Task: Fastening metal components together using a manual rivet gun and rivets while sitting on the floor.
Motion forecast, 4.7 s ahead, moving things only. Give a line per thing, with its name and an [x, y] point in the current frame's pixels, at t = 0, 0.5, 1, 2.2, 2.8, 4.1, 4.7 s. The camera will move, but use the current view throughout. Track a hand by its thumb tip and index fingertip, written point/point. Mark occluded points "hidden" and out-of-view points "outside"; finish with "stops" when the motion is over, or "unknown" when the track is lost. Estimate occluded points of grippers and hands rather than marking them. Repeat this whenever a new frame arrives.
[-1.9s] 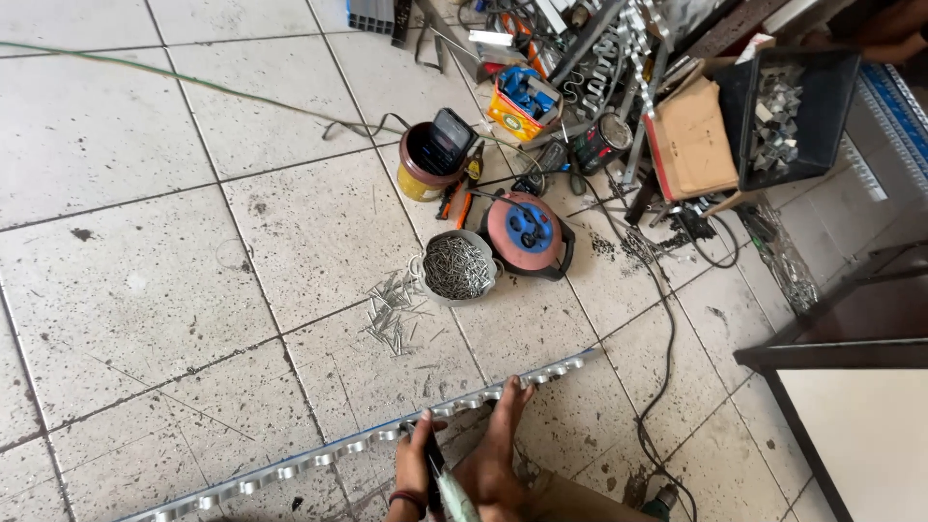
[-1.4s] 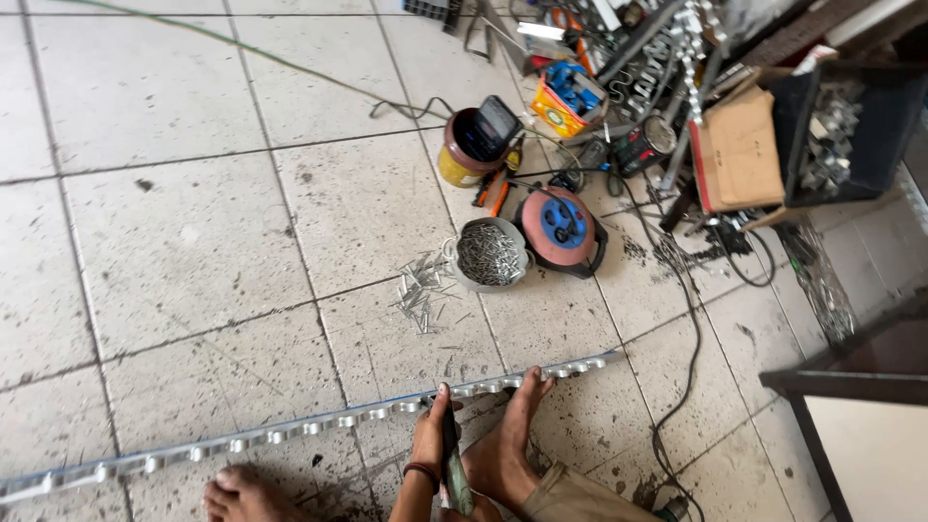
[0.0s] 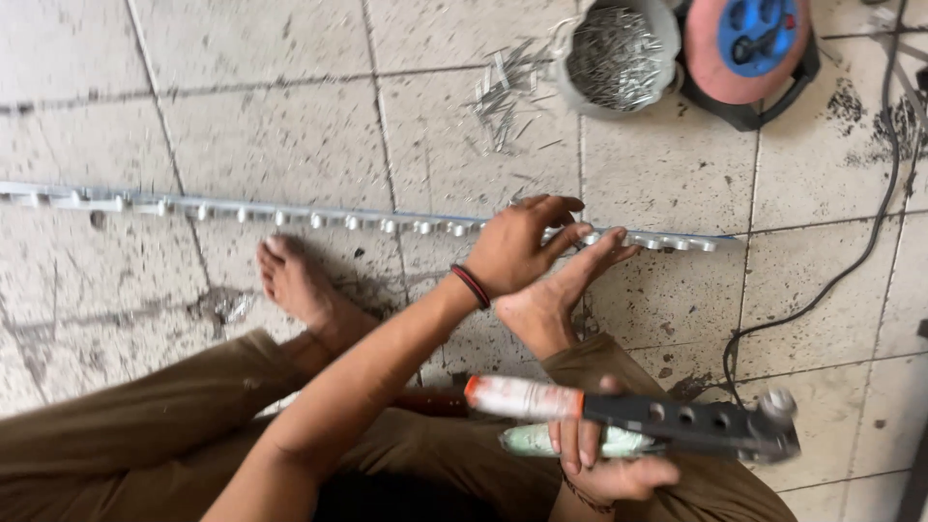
manual rivet gun with green and white handles: [626, 423] [618, 453] [610, 479] [595, 382] [558, 370] [512, 302] [486, 284]
handful of silver rivets: hidden [595, 53] [583, 58] [512, 235] [435, 269] [475, 271] hidden
left hand: [586, 231]/[573, 212] [582, 85]/[603, 77] [580, 65]/[598, 65] [561, 247]/[555, 223] [489, 276]/[474, 259] [452, 246]/[478, 264] [457, 236]/[462, 224]

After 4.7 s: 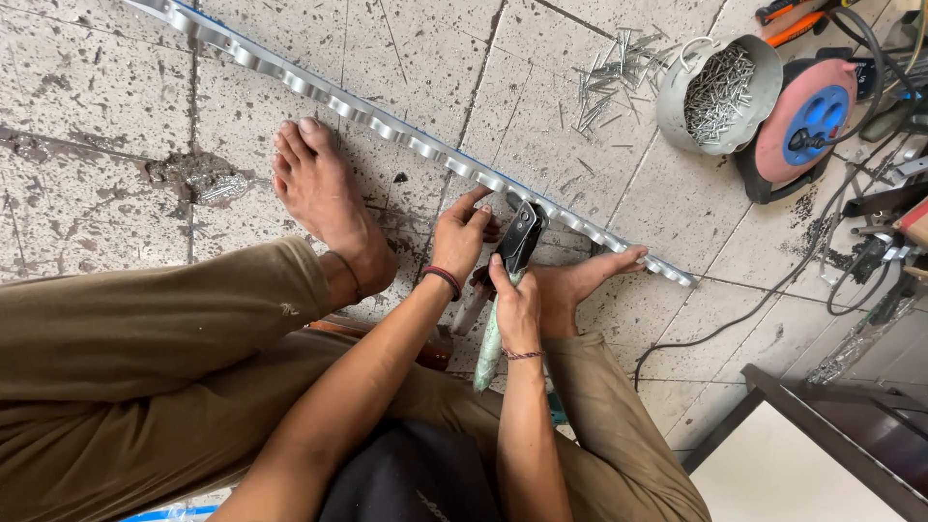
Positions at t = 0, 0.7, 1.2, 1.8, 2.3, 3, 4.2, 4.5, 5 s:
manual rivet gun with green and white handles: [506, 271] [502, 260] [510, 271] [532, 260] [506, 256] [511, 260] [525, 264] [542, 335] [564, 370]
handful of silver rivets: hidden hidden hidden hidden hidden hidden hidden [494, 235] [524, 244]
left hand: [486, 208]/[490, 193] [493, 221]/[497, 196] [555, 212]/[536, 234] [542, 186]/[516, 221] [519, 178]/[499, 219] [534, 168]/[515, 206] [520, 140]/[532, 186] [503, 222]/[515, 202] [541, 231]/[548, 216]
right hand: [494, 261]/[495, 269] [485, 249]/[495, 249] [480, 288]/[488, 286] [538, 303]/[550, 295] [502, 312]/[523, 323] [508, 308]/[517, 323] [584, 284]/[639, 287] [550, 298]/[653, 270] [576, 394]/[533, 343]

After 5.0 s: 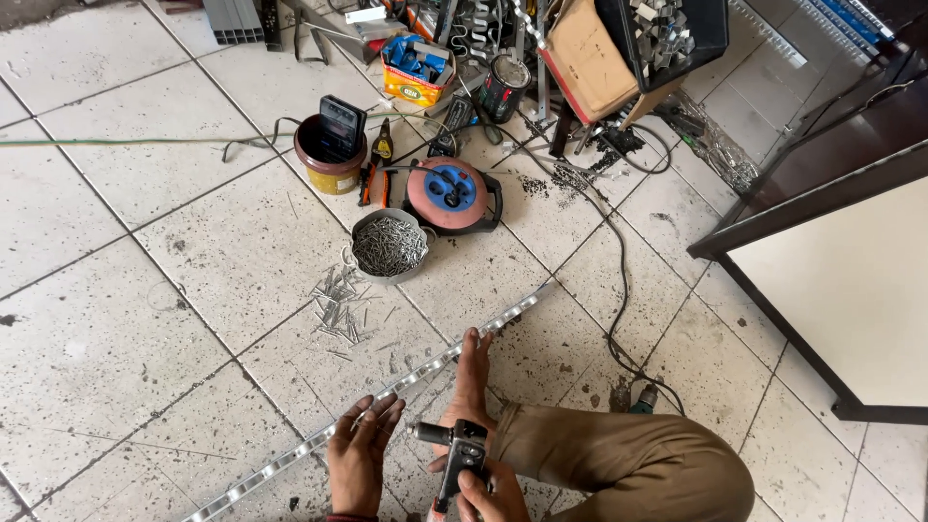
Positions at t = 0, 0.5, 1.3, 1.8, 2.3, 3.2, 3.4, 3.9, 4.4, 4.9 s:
manual rivet gun with green and white handles: [460, 468] [456, 456] [452, 445] [435, 436] [429, 449] [407, 455] [379, 450] [365, 440] [366, 433] [371, 434]
handful of silver rivets: [368, 432] [382, 446] [369, 446] [361, 446] [354, 446] [374, 423] [362, 435] hidden hidden hidden
left hand: [363, 418]/[368, 401] [383, 432]/[399, 426] [391, 435]/[399, 428] [360, 440]/[365, 441] [356, 428]/[358, 426] [356, 431]/[365, 416] [346, 436]/[357, 428] [327, 448]/[319, 425] [330, 444]/[323, 420] [337, 400]/[363, 405]
right hand: [467, 477]/[436, 474] [450, 466]/[438, 475] [448, 444]/[462, 475] [427, 447]/[446, 470] [413, 476]/[438, 482] [393, 462]/[403, 437] [351, 458]/[377, 428] [346, 446]/[362, 434] [344, 450]/[367, 408] [368, 450]/[376, 423]

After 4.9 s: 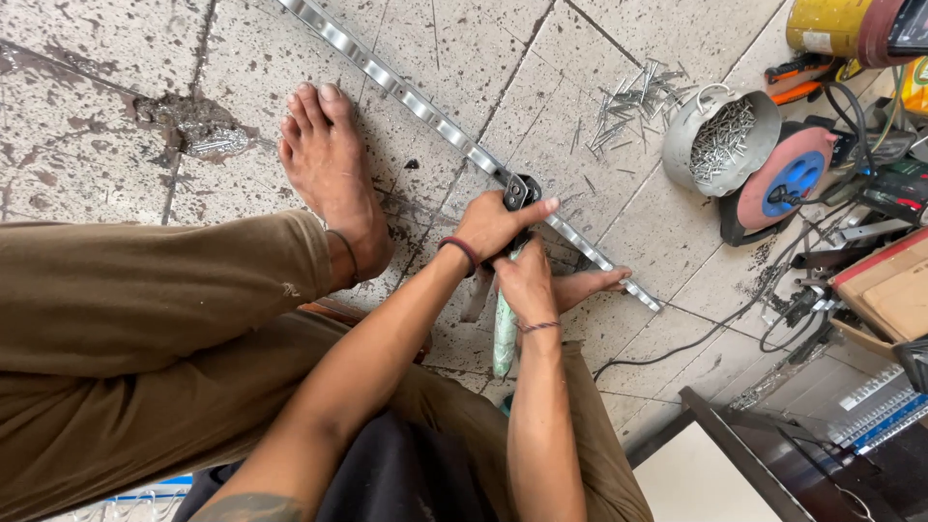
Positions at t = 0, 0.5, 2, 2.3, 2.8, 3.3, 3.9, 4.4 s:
manual rivet gun with green and white handles: [510, 254] [511, 258] [500, 262] [504, 264] [586, 301] [626, 388] [603, 414] [595, 366]
handful of silver rivets: hidden hidden hidden hidden hidden [538, 239] [548, 253] [575, 271]
left hand: [556, 211]/[527, 219] [558, 182]/[532, 223] [563, 198]/[529, 219] [560, 204]/[528, 218] [620, 219]/[596, 236] [537, 245]/[549, 224] [579, 261]/[569, 251] [611, 276]/[609, 278]
right hand: [494, 261]/[512, 244] [474, 304]/[492, 309] [462, 293]/[473, 291] [467, 288]/[478, 292] [545, 354]/[529, 327] [606, 434]/[603, 411] [590, 426]/[613, 405] [619, 377]/[586, 378]

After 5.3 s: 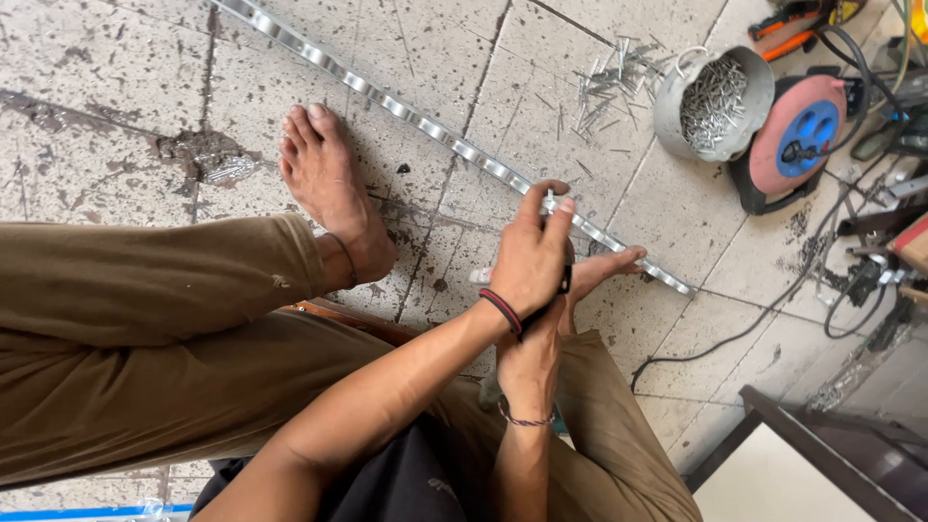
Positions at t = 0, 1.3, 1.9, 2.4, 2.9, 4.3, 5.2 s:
manual rivet gun with green and white handles: [548, 290] [454, 218] [446, 223] [465, 220] [475, 224] [484, 225] [480, 194]
left hand: [564, 205]/[565, 194] [482, 162]/[463, 180] [474, 149]/[468, 185] [475, 134]/[476, 181] [482, 141]/[484, 188] [485, 154]/[470, 195] [477, 122]/[499, 181]
right hand: [508, 322]/[537, 287] [451, 234]/[452, 222] [417, 268]/[420, 255] [425, 264]/[458, 263] [463, 269]/[491, 274] [489, 251]/[500, 276] [460, 247]/[458, 248]

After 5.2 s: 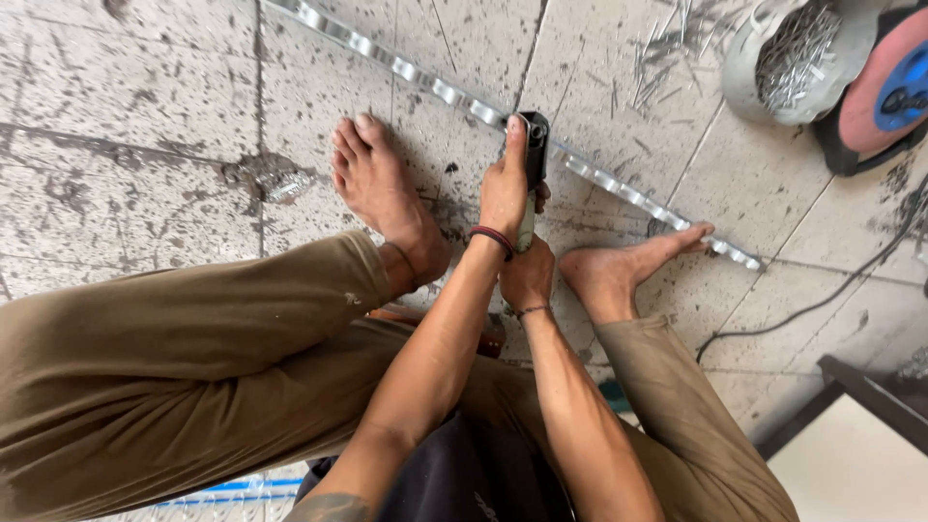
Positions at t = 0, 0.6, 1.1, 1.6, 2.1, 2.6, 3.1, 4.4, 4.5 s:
manual rivet gun with green and white handles: [528, 196] [670, 423] [581, 485] [586, 487] [539, 478] [629, 439] [654, 461] [645, 336] [643, 336]
long metal rail with wavy strip: [486, 112] [457, 99] [528, 167] [502, 132] [505, 136] [537, 151] [541, 171] [674, 217] [674, 217]
left hand: [523, 125]/[549, 182] [473, 126]/[459, 89] [574, 214]/[588, 184] [547, 167]/[545, 156] [545, 173]/[545, 169] [584, 199]/[579, 188] [581, 238]/[609, 197] [715, 246]/[714, 236] [698, 238]/[698, 230]
right hand: [508, 250]/[507, 249] [565, 439]/[577, 411] [578, 452]/[602, 457] [579, 452]/[599, 447] outside/[559, 460] [603, 464]/[643, 411] [624, 484]/[608, 457] [656, 352]/[592, 334] [652, 351]/[591, 334]

